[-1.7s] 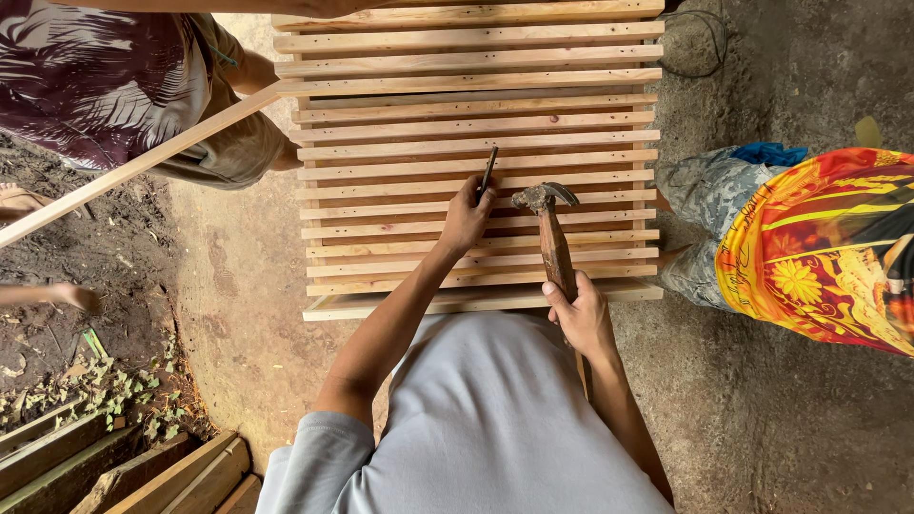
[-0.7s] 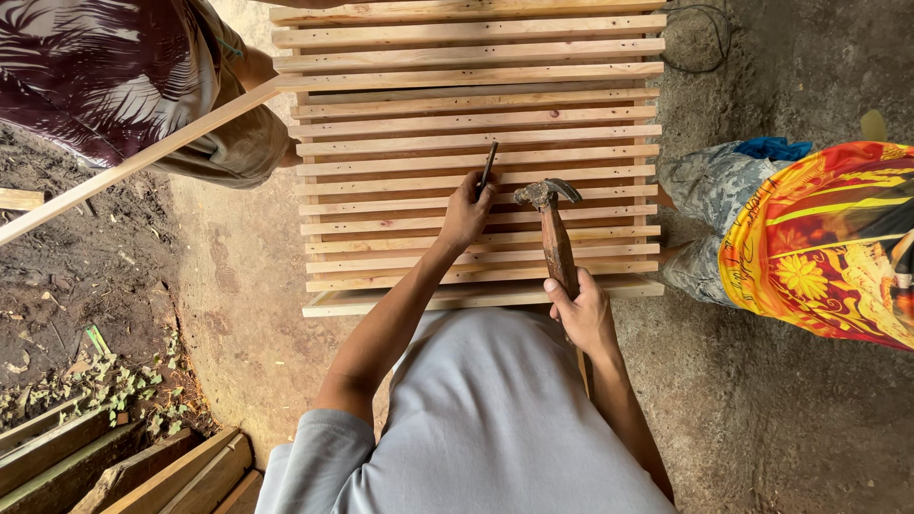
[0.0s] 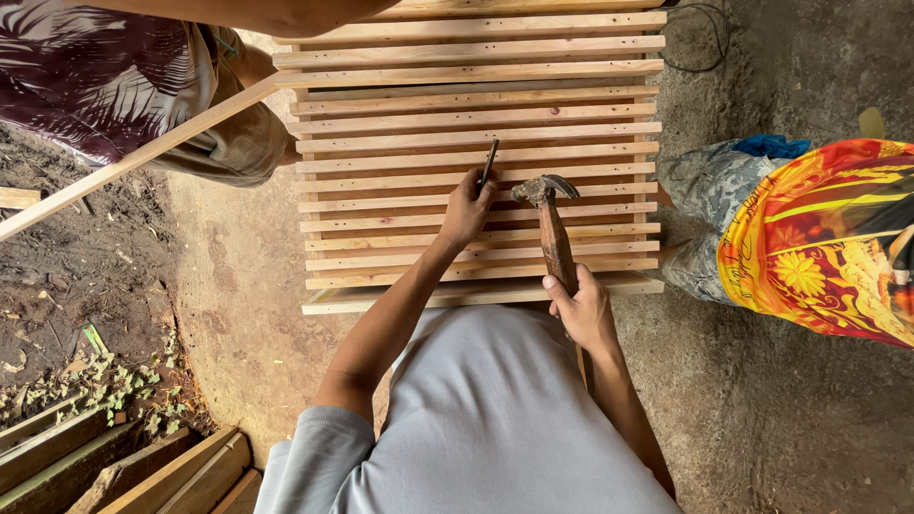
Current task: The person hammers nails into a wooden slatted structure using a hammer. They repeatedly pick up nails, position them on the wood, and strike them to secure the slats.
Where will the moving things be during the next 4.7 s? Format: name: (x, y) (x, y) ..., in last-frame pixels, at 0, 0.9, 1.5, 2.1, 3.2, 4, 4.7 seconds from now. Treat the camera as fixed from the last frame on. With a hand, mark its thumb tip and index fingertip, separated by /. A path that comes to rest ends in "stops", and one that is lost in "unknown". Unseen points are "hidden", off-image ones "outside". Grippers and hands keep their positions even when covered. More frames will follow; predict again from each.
claw hammer with wooden handle: (557, 248) (552, 250) (560, 248) (571, 242) (571, 235) (560, 211) (608, 230)
metal nail punch: (487, 167) (486, 170) (482, 178) (457, 148) (479, 131) (501, 150) (503, 155)
left hand: (492, 181)/(491, 179) (486, 186)/(493, 183) (481, 199)/(489, 190) (471, 164)/(472, 154) (489, 147)/(487, 138) (492, 160)/(499, 146) (490, 165)/(498, 150)
right hand: (547, 278)/(556, 283) (542, 280)/(554, 283) (549, 279)/(561, 284) (559, 275)/(567, 276) (558, 274)/(568, 276) (552, 253)/(572, 257) (575, 262)/(602, 247)

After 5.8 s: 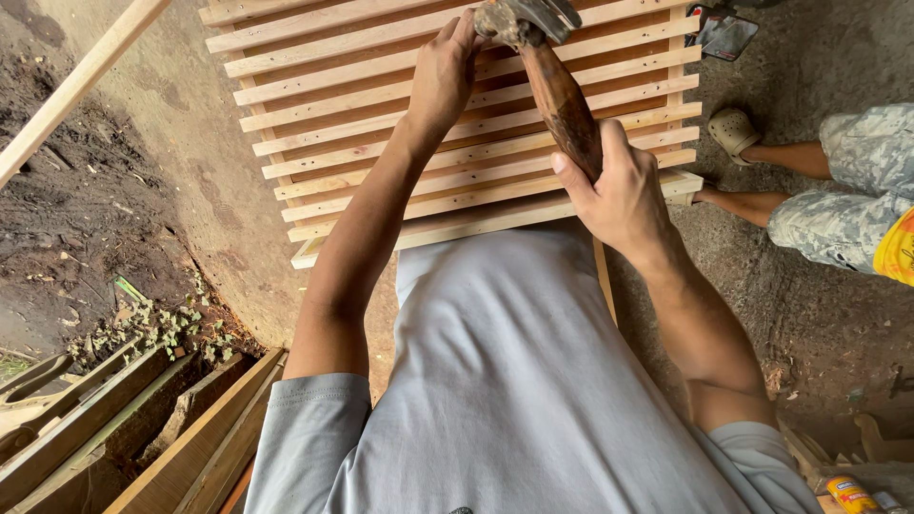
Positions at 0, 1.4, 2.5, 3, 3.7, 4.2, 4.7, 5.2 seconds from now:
claw hammer with wooden handle: (564, 106) (597, 147) (576, 133) (575, 137) (622, 160) (628, 134) (578, 140) (533, 113)
metal nail punch: hidden (475, 48) (489, 56) (490, 56) (492, 54) (437, 44) (446, 41) (425, 63)
left hand: (476, 39)/(483, 12) (478, 63)/(478, 52) (475, 69)/(488, 43) (476, 67)/(486, 40) (484, 68)/(489, 47) (451, 55)/(452, 48) (459, 59)/(458, 49) (440, 66)/(436, 55)
right hand: (558, 157)/(593, 156) (578, 207)/(602, 197) (569, 189)/(599, 186) (578, 191)/(611, 185) (590, 214)/(625, 193) (603, 198)/(626, 187) (567, 192)/(597, 190) (537, 159)/(561, 157)

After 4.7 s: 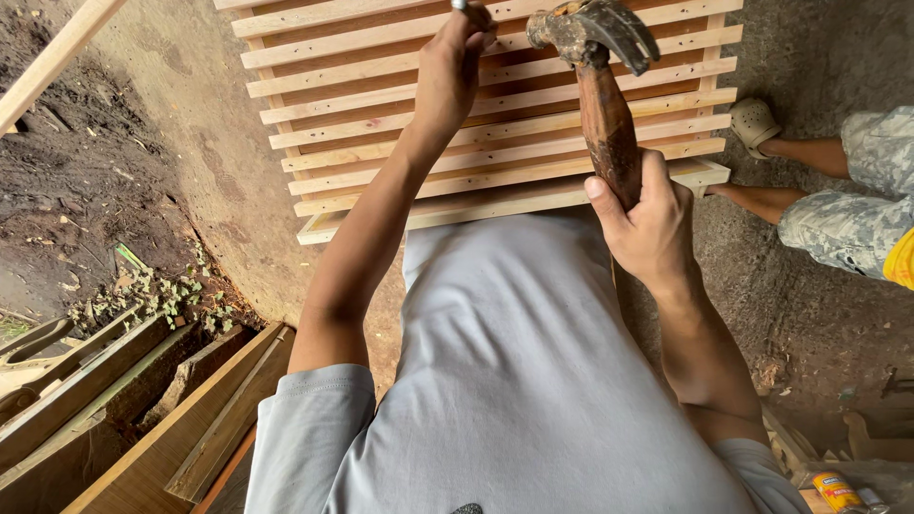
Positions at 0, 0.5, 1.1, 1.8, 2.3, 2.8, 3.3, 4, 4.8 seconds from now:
claw hammer with wooden handle: (607, 126) (557, 95) (565, 81) (569, 87) (571, 102) (598, 101) (564, 97) (593, 97) (614, 110)
metal nail punch: (471, 13) (448, 36) (452, 28) (454, 26) (459, 19) (460, 20) (457, 22) (458, 16) (505, 22)
left hand: (483, 33)/(483, 23) (463, 40)/(459, 28) (463, 39)/(462, 25) (469, 38)/(463, 26) (476, 35)/(472, 22) (476, 33)/(472, 21) (478, 34)/(470, 23) (476, 32)/(472, 19) (501, 32)/(505, 11)
right hand: (591, 180)/(622, 178) (559, 144)/(584, 142) (558, 134)/(589, 124) (560, 136)/(593, 132) (567, 148)/(592, 147) (573, 141)/(603, 128) (562, 143)/(587, 144) (581, 146)/(608, 146) (592, 168)/(633, 161)

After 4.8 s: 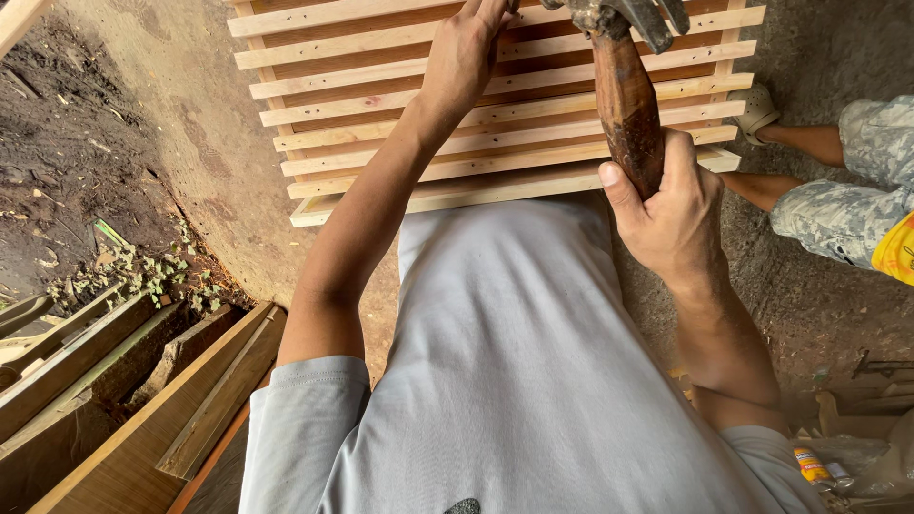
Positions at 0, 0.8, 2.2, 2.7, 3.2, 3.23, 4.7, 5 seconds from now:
claw hammer with wooden handle: (628, 106) (621, 106) (694, 133) (648, 140) (630, 139) (630, 139) (672, 141) (655, 129)
metal nail punch: (511, 7) (504, 12) outside (490, 61) (498, 27) (500, 28) (484, 28) (480, 28)
left hand: (506, 17)/outside (488, 23)/(503, 3) (467, 15)/(469, 10) (477, 69)/(479, 50) (493, 47)/(496, 38) (494, 46)/(497, 39) (490, 45)/(495, 40) (488, 43)/(492, 38)
right hand: (604, 166)/(645, 158) (612, 163)/(641, 155) (655, 197)/(663, 196) (620, 206)/(636, 202) (606, 210)/(633, 195) (604, 210)/(632, 195) (633, 210)/(664, 191) (623, 199)/(655, 189)

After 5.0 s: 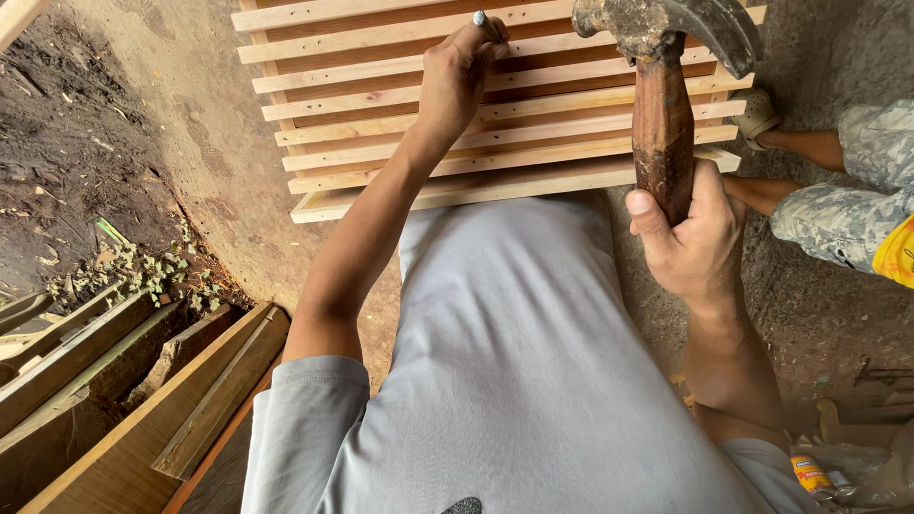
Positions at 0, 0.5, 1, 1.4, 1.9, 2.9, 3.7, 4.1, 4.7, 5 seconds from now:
claw hammer with wooden handle: (663, 126) (646, 140) (618, 145) (666, 181) (695, 133) (618, 133) (710, 131) (681, 138) (625, 147) (641, 153)
metal nail punch: (488, 27) (504, 38) (510, 48) (509, 45) (489, 18) (525, 37) (507, 27) (511, 31) (520, 41) (497, 60)
left hand: (496, 42)/(500, 37) (501, 47)/(502, 40) (493, 56)/(511, 41) (497, 51)/(513, 32) (500, 39)/(504, 31) (514, 47)/(529, 33) (515, 37)/(517, 34) (515, 42)/(519, 37) (518, 53)/(522, 43) (502, 75)/(505, 67)
right hand: (630, 196)/(662, 187) (621, 213)/(661, 199) (605, 205)/(642, 185) (617, 216)/(648, 188) (656, 206)/(688, 195) (611, 189)/(639, 184) (673, 199)/(693, 178) (646, 201)/(677, 195) (615, 196)/(643, 189) (623, 206)/(652, 199)

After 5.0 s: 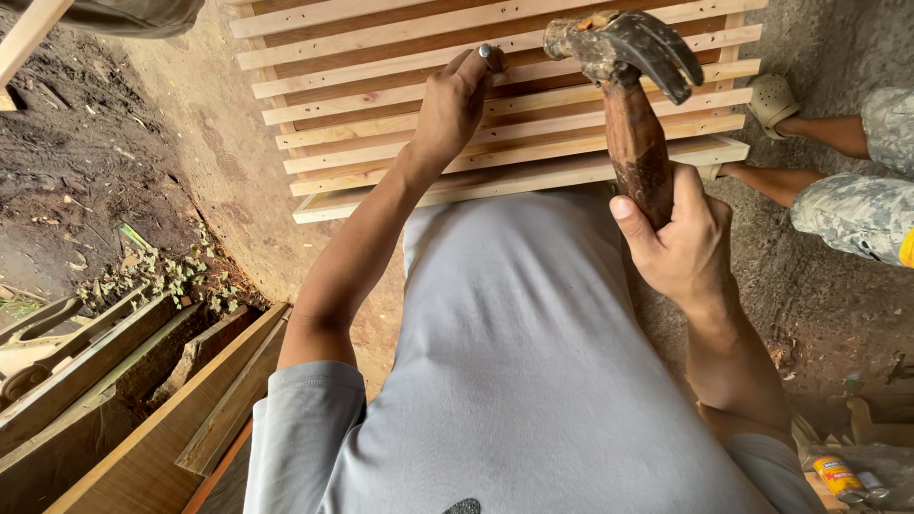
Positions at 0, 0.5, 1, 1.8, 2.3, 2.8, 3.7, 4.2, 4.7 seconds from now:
claw hammer with wooden handle: (637, 146) (625, 148) (607, 153) (605, 148) (646, 141) (619, 155) (636, 216) (586, 152) (589, 140)
metal nail punch: (490, 56) (500, 59) (509, 66) (496, 60) (488, 56) (497, 59) hidden hidden hidden
left hand: (496, 70)/(497, 62) (501, 74)/(504, 65) (487, 83)/(512, 54) (493, 77)/(515, 48) (497, 68)/(499, 63) (503, 72)/(500, 63) (490, 90)/(501, 74) (486, 94)/(506, 57) (497, 84)/(506, 55)
right hand: (619, 201)/(650, 193) (610, 205)/(647, 200) (600, 204)/(637, 193) (615, 209)/(645, 203) (626, 206)/(664, 200) (606, 215)/(652, 204) (606, 243)/(654, 193) (594, 210)/(636, 197) (606, 194)/(644, 188)

